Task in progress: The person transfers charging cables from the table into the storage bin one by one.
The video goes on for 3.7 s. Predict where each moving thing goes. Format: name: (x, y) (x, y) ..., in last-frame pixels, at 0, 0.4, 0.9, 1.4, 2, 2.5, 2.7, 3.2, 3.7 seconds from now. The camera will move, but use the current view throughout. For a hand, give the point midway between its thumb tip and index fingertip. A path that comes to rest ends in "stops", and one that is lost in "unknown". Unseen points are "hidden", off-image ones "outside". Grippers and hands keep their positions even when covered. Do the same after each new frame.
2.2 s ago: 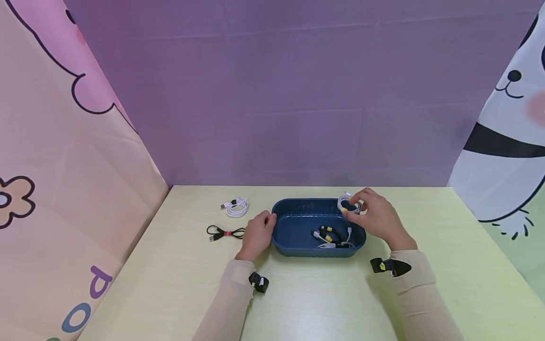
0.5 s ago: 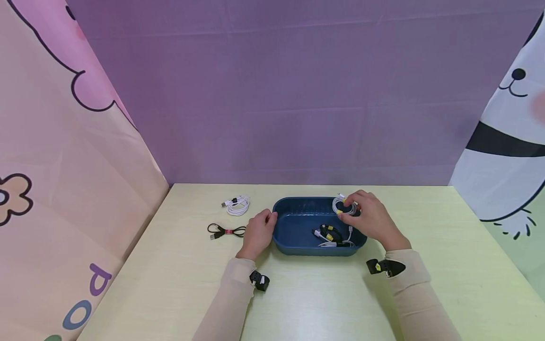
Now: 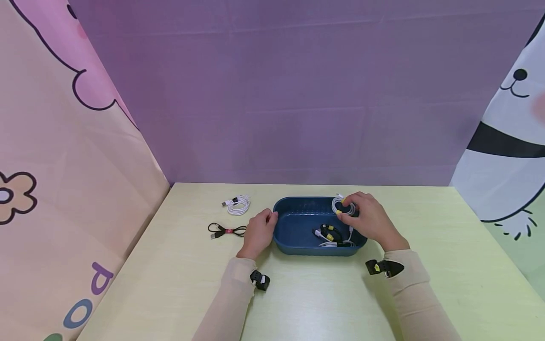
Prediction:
white coiled cable with yellow ties: (342, 206) (341, 207) (340, 208) (339, 209) (338, 210) (338, 212) stops

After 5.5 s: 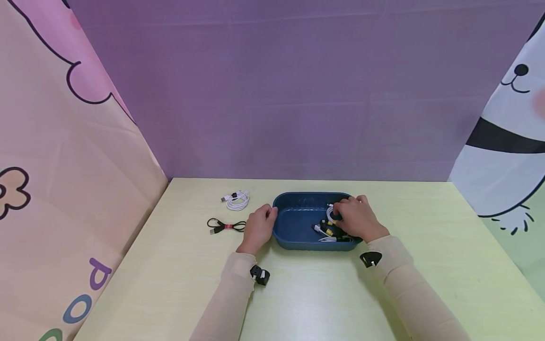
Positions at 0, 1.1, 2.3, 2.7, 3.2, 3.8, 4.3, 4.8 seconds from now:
right hand: (326, 218) (327, 211) (347, 209) stops

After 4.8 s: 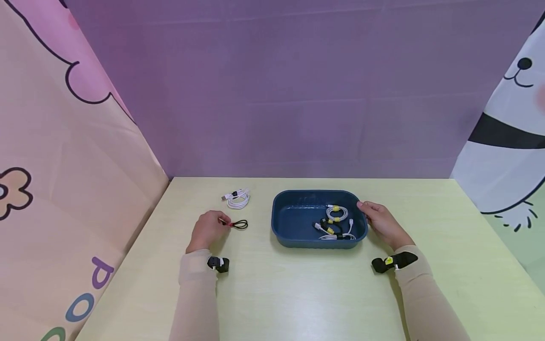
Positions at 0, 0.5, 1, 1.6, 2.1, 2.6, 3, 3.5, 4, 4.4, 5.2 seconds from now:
black cable with red tie: (230, 224) (230, 223) (232, 215) (233, 216) (235, 213) (237, 211) (239, 210) (241, 209) (242, 208) stops
left hand: (224, 224) (225, 224) (225, 217) (226, 217) (229, 215) (231, 212) (232, 211) (234, 210) (236, 210) stops

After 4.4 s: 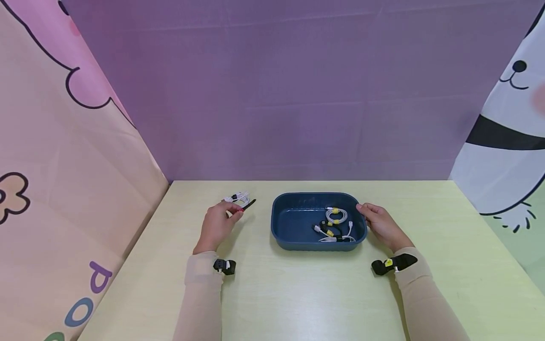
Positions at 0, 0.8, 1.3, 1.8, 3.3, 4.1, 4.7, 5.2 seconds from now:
black cable with red tie: (243, 209) (243, 208) (245, 207) (247, 207) (252, 207) stops
left hand: (237, 211) (237, 210) (238, 209) (241, 208) (246, 208) stops

